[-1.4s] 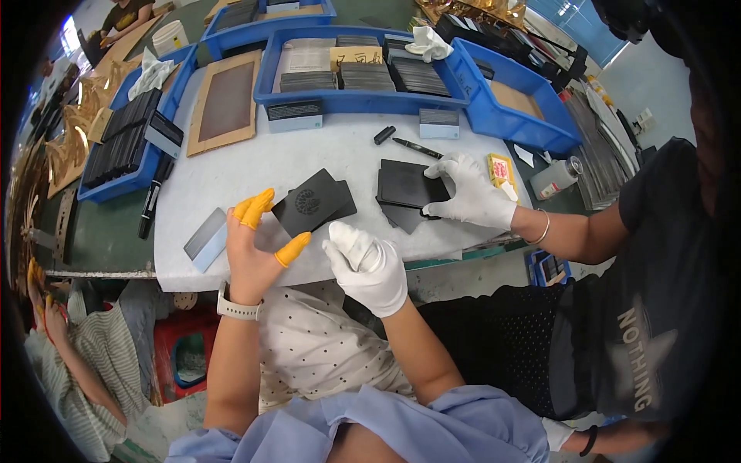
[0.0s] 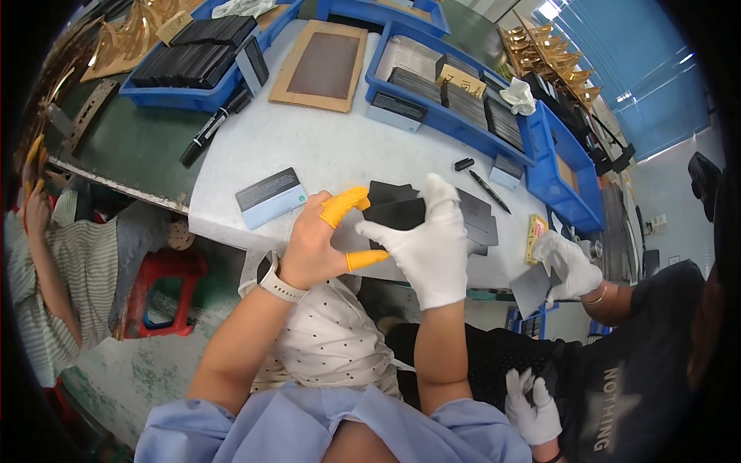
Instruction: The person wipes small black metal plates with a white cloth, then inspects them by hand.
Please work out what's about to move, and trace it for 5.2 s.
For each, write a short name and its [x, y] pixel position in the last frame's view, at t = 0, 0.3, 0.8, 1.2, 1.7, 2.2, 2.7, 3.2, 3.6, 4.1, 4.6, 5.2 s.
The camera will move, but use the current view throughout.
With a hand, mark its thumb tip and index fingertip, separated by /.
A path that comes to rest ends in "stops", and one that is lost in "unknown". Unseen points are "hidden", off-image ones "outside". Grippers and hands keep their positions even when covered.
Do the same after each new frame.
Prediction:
black metal plate with round emblem: [396, 218] [397, 212] [403, 217] [403, 218] [460, 222] [485, 224] stops
black metal plate with round emblem: hidden hidden hidden hidden [380, 209] [373, 209] [393, 214] [396, 214] [384, 222] [394, 219] [399, 218] [394, 211]
white cloth: [439, 192] [437, 184] [493, 213] [479, 230] [508, 247] [521, 254] [515, 247] [445, 183] [423, 179] [496, 203] [462, 212] [495, 203]
left hand: [371, 248]/[359, 185] [373, 248]/[356, 184] [373, 245]/[353, 184] [372, 245]/[350, 185] [370, 233]/[357, 174] [363, 227]/[347, 179] [368, 238]/[350, 183] [372, 247]/[360, 188] [366, 246]/[351, 189] [366, 244]/[350, 190] [373, 251]/[353, 173] [367, 244]/[342, 176]
right hand: [380, 204]/[427, 175] [398, 185]/[417, 170] [460, 196]/[472, 191] [450, 214]/[466, 205] [463, 227]/[480, 222] [505, 247]/[531, 233] [483, 221]/[514, 219] [418, 189]/[430, 167] [394, 189]/[409, 163] [457, 187]/[477, 173] [425, 206]/[441, 187] [462, 188]/[482, 177]

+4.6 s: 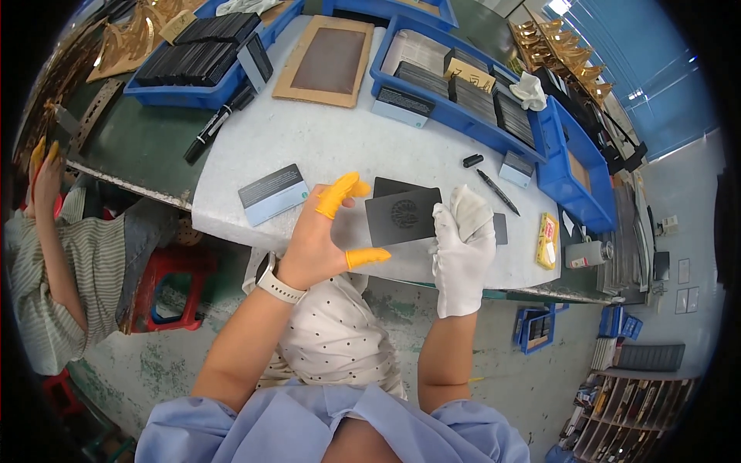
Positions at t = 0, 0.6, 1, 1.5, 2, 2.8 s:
white cloth: [469, 211] [504, 202] [494, 226] [480, 230] stops
right hand: [431, 204]/[448, 184] [469, 185]/[490, 174] [459, 212]/[475, 201] [439, 214]/[463, 202] [440, 218]/[462, 207] [443, 218]/[467, 203]

